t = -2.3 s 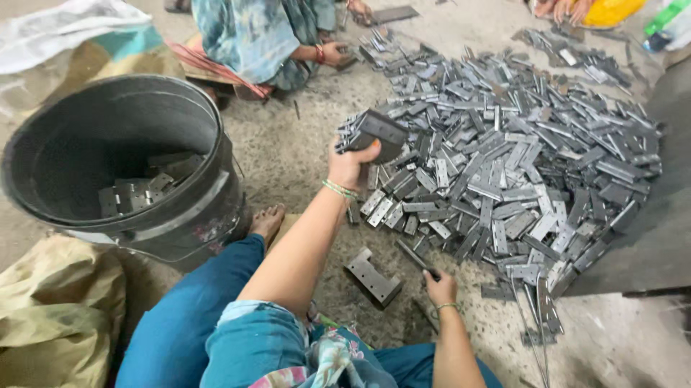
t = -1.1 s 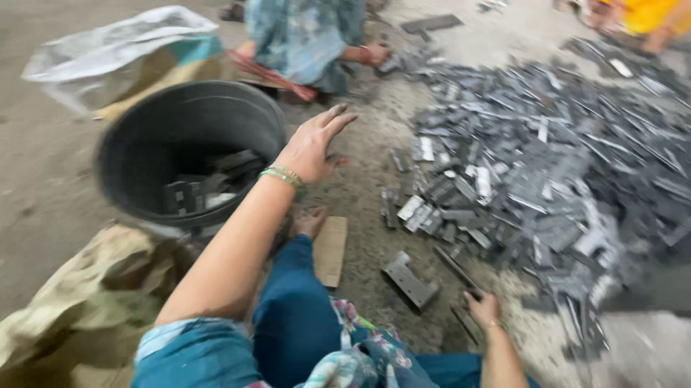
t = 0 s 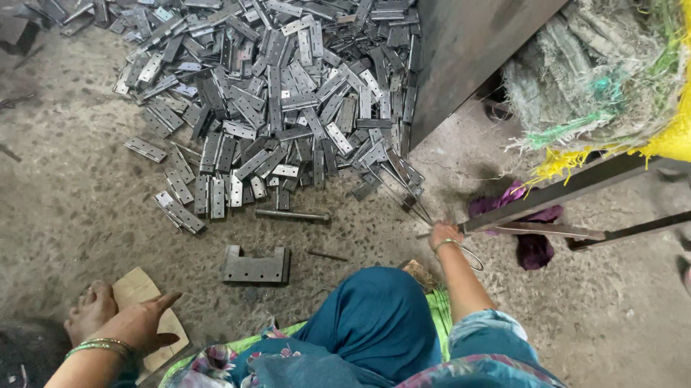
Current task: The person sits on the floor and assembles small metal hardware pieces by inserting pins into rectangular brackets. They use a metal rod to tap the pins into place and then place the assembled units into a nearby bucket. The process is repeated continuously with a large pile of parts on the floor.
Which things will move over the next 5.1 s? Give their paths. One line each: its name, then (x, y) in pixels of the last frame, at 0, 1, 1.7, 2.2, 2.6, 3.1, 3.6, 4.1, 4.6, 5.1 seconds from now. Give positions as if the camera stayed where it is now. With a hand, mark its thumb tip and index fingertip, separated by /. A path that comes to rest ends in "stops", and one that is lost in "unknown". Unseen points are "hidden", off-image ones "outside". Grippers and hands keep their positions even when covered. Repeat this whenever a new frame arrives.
long wire rake hook: (416, 210) (371, 119) (296, 125) (293, 147) (297, 192) (327, 194) (335, 152) (351, 114) (324, 124) (312, 202)
left hand: (174, 341)/(183, 292) (189, 319)/(189, 273) (172, 337)/(163, 287) (170, 338)/(161, 289) (171, 339)/(160, 290) (170, 342)/(161, 298) (174, 344)/(170, 300) (174, 338)/(167, 299) (177, 337)/(170, 293) (169, 342)/(163, 297)
right hand: (432, 230)/(435, 223) (380, 171)/(385, 151) (314, 155)/(322, 132) (322, 185)/(323, 148) (350, 231)/(338, 193) (385, 240)/(371, 206) (381, 200)/(369, 168) (375, 154)/(372, 129) (343, 168)/(349, 140) (371, 232)/(357, 206)

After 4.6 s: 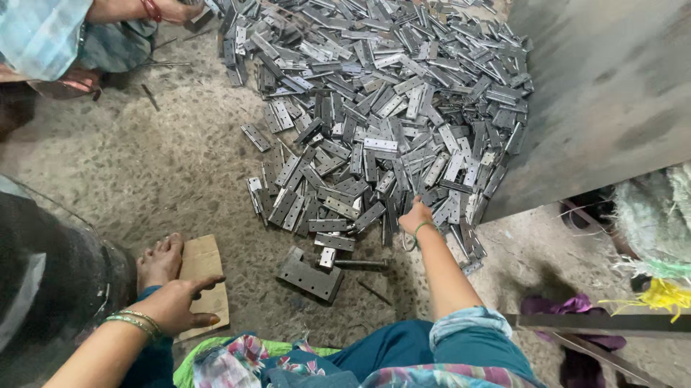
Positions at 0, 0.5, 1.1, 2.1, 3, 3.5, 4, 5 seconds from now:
long wire rake hook: (413, 178) (384, 240) (411, 159) (390, 228) (424, 193) (426, 261) (417, 172) (443, 245)
left hand: (213, 323)/(221, 277) (209, 326)/(219, 279) (203, 329)/(211, 283) (209, 327)/(216, 280) (226, 315)/(234, 268) (220, 317)/(227, 264) stops
right hand: (407, 221)/(421, 198) (417, 294)/(410, 262) (418, 191)/(422, 176) (416, 283)/(409, 244) (423, 236)/(433, 212) (457, 316)/(450, 280) (428, 212)/(433, 193) (474, 298)/(468, 265)

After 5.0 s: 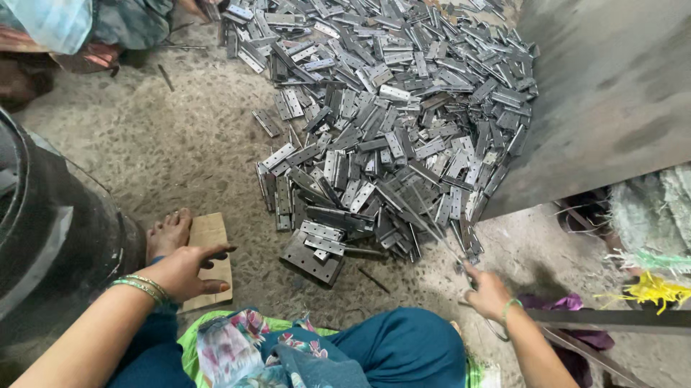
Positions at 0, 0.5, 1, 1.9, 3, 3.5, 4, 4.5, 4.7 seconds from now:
long wire rake hook: (443, 239) (403, 152) (423, 191) (419, 170) (493, 276) (491, 281) (489, 286) stops
left hand: (226, 291)/(237, 247) (228, 293)/(236, 253) (221, 291)/(231, 245) (236, 289)/(241, 250) (250, 280)/(259, 243) (257, 287)/(265, 245) (246, 283)/(253, 248) (264, 281)/(270, 249) (294, 258)/(292, 241)
right hand: (469, 291)/(466, 260) (410, 194)/(408, 169) (441, 237)/(439, 210) (420, 203)/(425, 193) (490, 333)/(501, 307) (374, 238)/(378, 228) (347, 226)/(354, 212) (373, 213)/(372, 208) (364, 213)/(366, 208)

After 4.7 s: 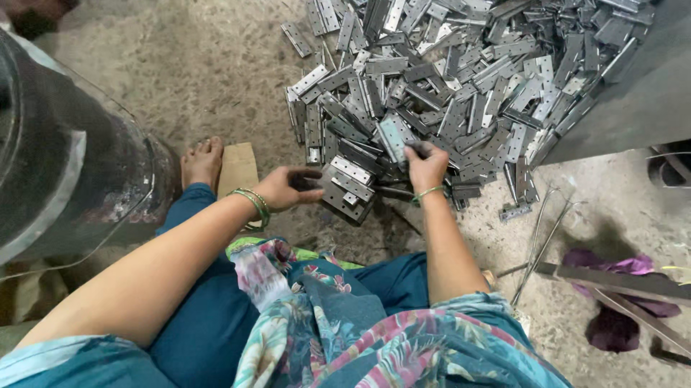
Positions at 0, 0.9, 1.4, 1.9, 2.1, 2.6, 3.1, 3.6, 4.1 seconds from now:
steel hinge: (397, 140) (281, 156) (268, 148) (258, 148) (260, 148) (260, 152) (256, 147) (266, 162) (284, 155)
steel hinge: hidden (390, 140) (378, 144) (326, 179) (331, 182) (326, 186) (329, 172) (326, 176) (316, 170)
left hand: (321, 194)/(322, 175) (292, 162)/(285, 146) (279, 144)/(274, 135) (271, 146)/(268, 138) (274, 147)/(270, 139) (274, 150)/(269, 140) (273, 150)/(270, 140) (290, 168)/(275, 159) (319, 178)/(298, 147)
right hand: (404, 150)/(407, 144) (388, 170)/(394, 161) (397, 151)/(385, 149) (337, 191)/(336, 186) (334, 189)/(335, 182) (340, 190)/(340, 186) (339, 188)/(339, 184) (337, 186)/(336, 189) (329, 194)/(326, 183)

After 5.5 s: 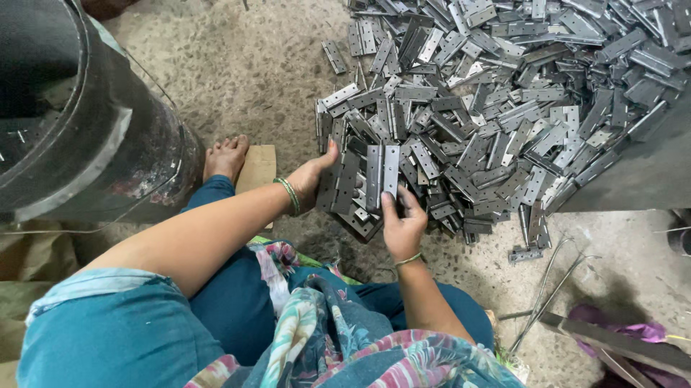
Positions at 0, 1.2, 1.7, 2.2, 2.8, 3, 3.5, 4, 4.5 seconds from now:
steel hinge: (333, 183) (296, 142) (292, 147) (291, 162) (335, 176) (328, 178) (296, 155) (289, 159) (292, 162)
steel hinge: (382, 176) (292, 146) (288, 151) (290, 165) hidden hidden hidden hidden hidden
steel hinge: hidden (367, 188) (340, 190) (346, 208) (338, 182) (326, 175) (292, 159) (286, 163) (290, 166)
steel hinge: hidden hidden hidden hidden hidden (411, 166) (407, 169) (406, 175) (360, 191)
left hand: (334, 143)/(356, 168) (297, 126)/(300, 125) (297, 133)/(302, 134) (306, 149)/(307, 148) (332, 157)/(345, 170) (346, 176)/(343, 165) (306, 146)/(313, 146) (301, 151)/(305, 150) (303, 149)/(311, 153)
right hand: (383, 194)/(390, 183) (371, 199)/(374, 198) (349, 207)/(345, 209) (353, 209)/(353, 211) (329, 211)/(335, 193) (357, 211)/(357, 194) (393, 192)/(400, 185) (422, 186)/(425, 187) (377, 196)/(379, 188)

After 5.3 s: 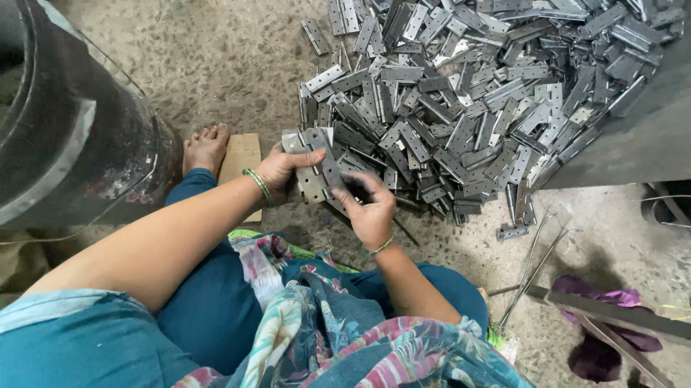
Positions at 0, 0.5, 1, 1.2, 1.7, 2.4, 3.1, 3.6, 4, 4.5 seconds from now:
steel hinge: (308, 162) (292, 150) (265, 149) (263, 147) (253, 151) (263, 156) (307, 158) (314, 157) (321, 161) (324, 159)
steel hinge: (318, 165) (291, 155) (264, 154) (263, 152) (253, 156) (262, 161) hidden hidden hidden hidden
steel hinge: hidden (389, 139) (375, 149) (363, 145) (326, 176) (343, 175) (335, 164) (339, 164) (349, 166) (331, 163)
left hand: (321, 156)/(323, 146) (297, 137)/(305, 136) (276, 141)/(278, 135) (272, 139)/(273, 133) (263, 142)/(266, 138) (277, 150)/(280, 145) (324, 174)/(322, 144) (327, 175)/(329, 154) (334, 177)/(333, 149) (314, 133)/(337, 148)
right hand: (329, 189)/(341, 175) (376, 159)/(384, 144) (389, 152)/(388, 152) (382, 160)/(377, 159) (341, 191)/(339, 187) (352, 184)/(355, 183) (344, 190)/(349, 177) (356, 185)/(357, 177) (369, 176)/(361, 174) (335, 199)/(342, 174)

